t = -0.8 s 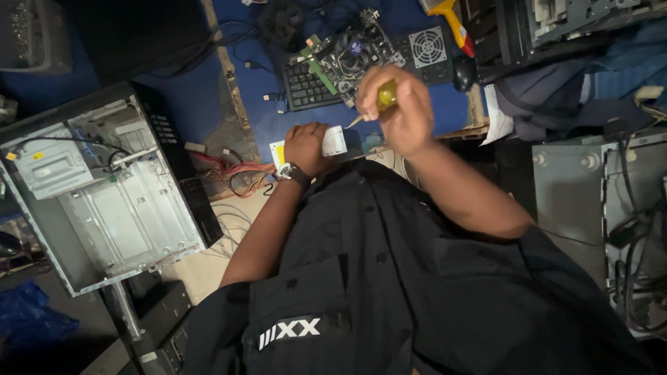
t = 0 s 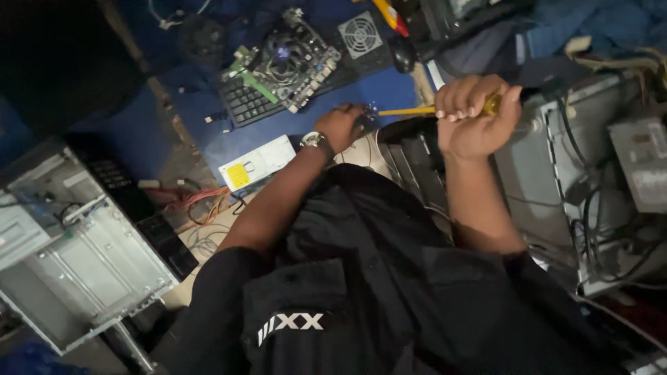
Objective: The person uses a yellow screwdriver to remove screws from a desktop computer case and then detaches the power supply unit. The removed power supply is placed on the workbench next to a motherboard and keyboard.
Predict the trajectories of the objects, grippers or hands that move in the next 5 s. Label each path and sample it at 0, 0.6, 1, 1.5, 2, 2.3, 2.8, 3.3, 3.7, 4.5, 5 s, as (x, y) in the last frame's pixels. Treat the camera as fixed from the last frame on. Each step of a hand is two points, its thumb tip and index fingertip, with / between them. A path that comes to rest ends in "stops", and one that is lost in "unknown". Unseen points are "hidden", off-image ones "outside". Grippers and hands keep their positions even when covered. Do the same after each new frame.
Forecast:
yellow screwdriver: (443, 108) (487, 133) (489, 130) (298, 148) (143, 205) (142, 204) (150, 203) (145, 218) (160, 212) (157, 219) (155, 213)
left hand: (358, 130)/(361, 111) (364, 116)/(363, 116) (357, 109)/(358, 101) (301, 157)/(305, 142) (204, 186)/(203, 175) (206, 185)/(206, 175) (211, 182)/(211, 172) (196, 199)/(181, 182) (218, 194)/(183, 163) (253, 189)/(234, 165) (254, 190)/(232, 163)
right hand: (523, 88)/(474, 115) (565, 120)/(518, 138) (570, 119)/(515, 135) (313, 166)/(289, 142) (147, 219)/(113, 201) (146, 219)/(118, 201) (150, 219)/(131, 200) (139, 232)/(144, 223) (152, 217)/(154, 217) (141, 249)/(187, 224) (138, 188)/(166, 213)

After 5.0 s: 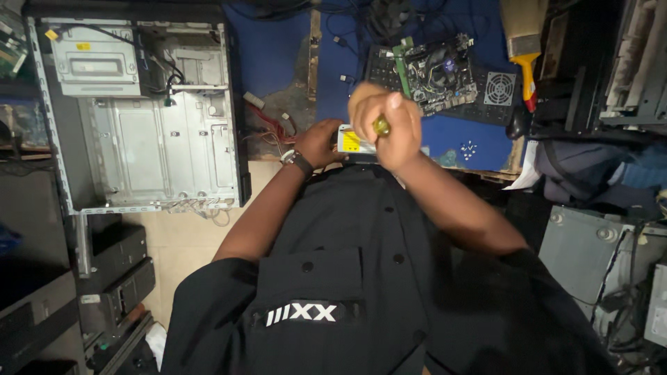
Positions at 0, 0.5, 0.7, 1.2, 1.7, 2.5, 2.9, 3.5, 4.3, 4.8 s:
yellow screwdriver: (377, 127) (373, 107) (376, 105) (365, 115) (364, 116) (370, 103) (365, 102) (368, 111) (362, 133) (369, 114)
right hand: (396, 98)/(376, 133) (402, 102)/(372, 96) (390, 122)/(373, 90) (384, 120)/(356, 99) (357, 126)/(363, 108) (385, 101)/(350, 84) (383, 107)/(352, 105) (393, 103)/(358, 126) (344, 148)/(355, 125) (373, 133)/(342, 104)

